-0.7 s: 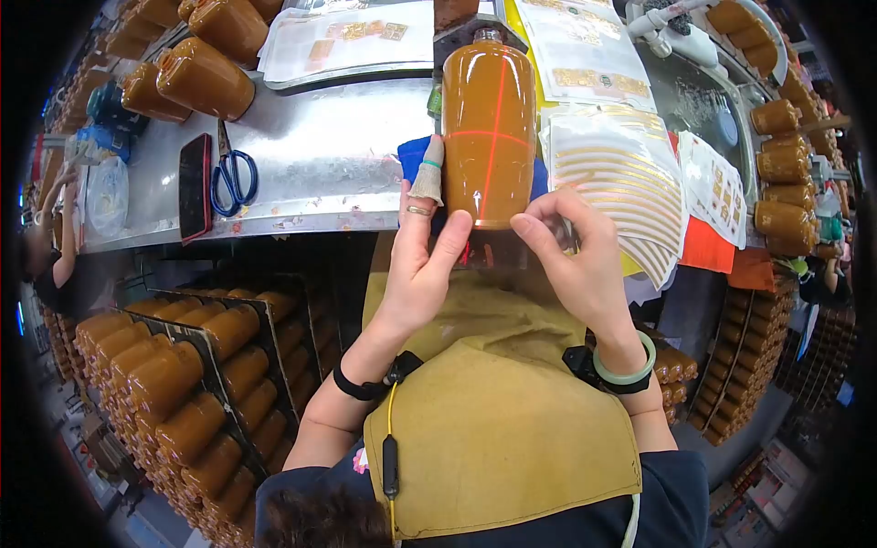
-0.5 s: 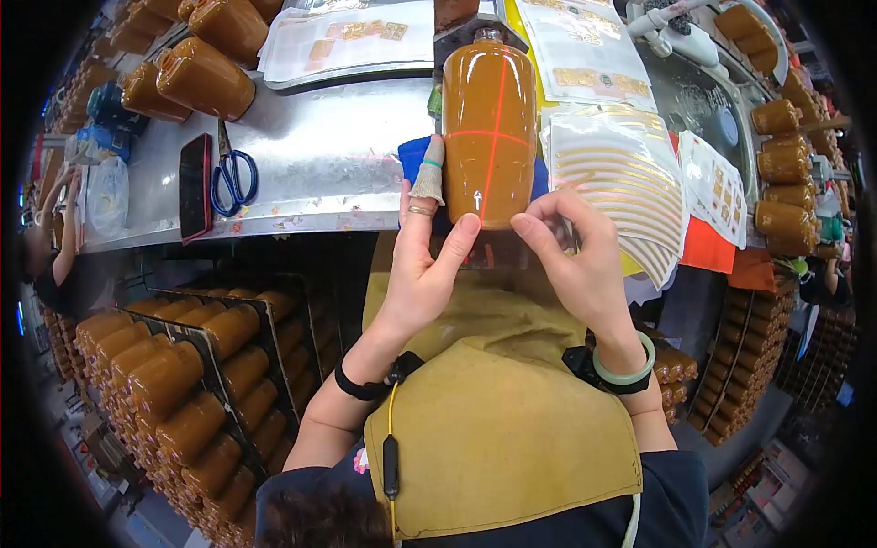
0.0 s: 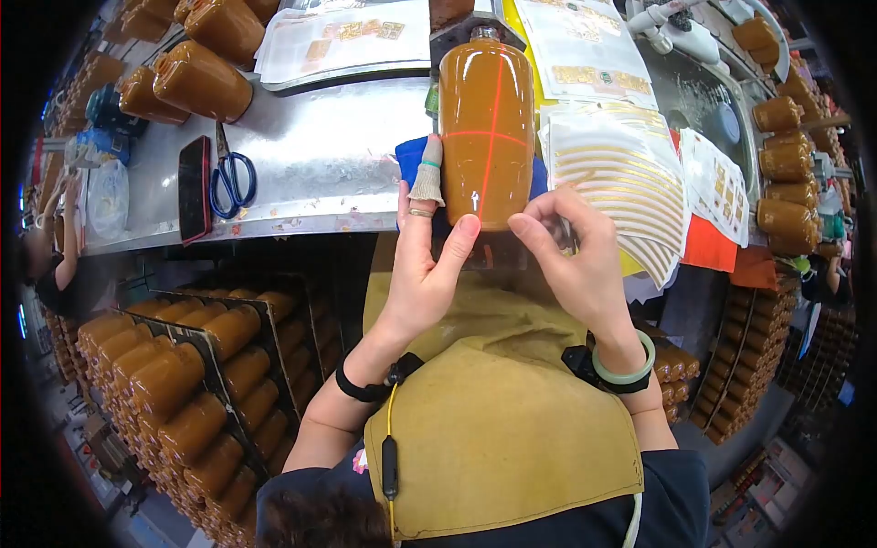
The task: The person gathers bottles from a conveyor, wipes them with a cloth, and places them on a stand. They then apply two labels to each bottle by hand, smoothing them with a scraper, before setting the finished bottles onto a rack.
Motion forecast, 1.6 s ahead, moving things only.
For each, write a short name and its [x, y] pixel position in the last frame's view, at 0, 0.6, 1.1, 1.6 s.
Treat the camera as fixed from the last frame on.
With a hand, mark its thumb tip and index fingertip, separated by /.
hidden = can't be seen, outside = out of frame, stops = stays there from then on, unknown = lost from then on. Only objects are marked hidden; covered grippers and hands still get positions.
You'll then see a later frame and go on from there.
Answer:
left hand: [474, 218]/[443, 153] [478, 232]/[469, 207] [475, 221]/[461, 226] [463, 214]/[448, 231]
right hand: [519, 223]/[529, 224] [523, 225]/[534, 222] [540, 229]/[544, 229] [548, 244]/[552, 241]

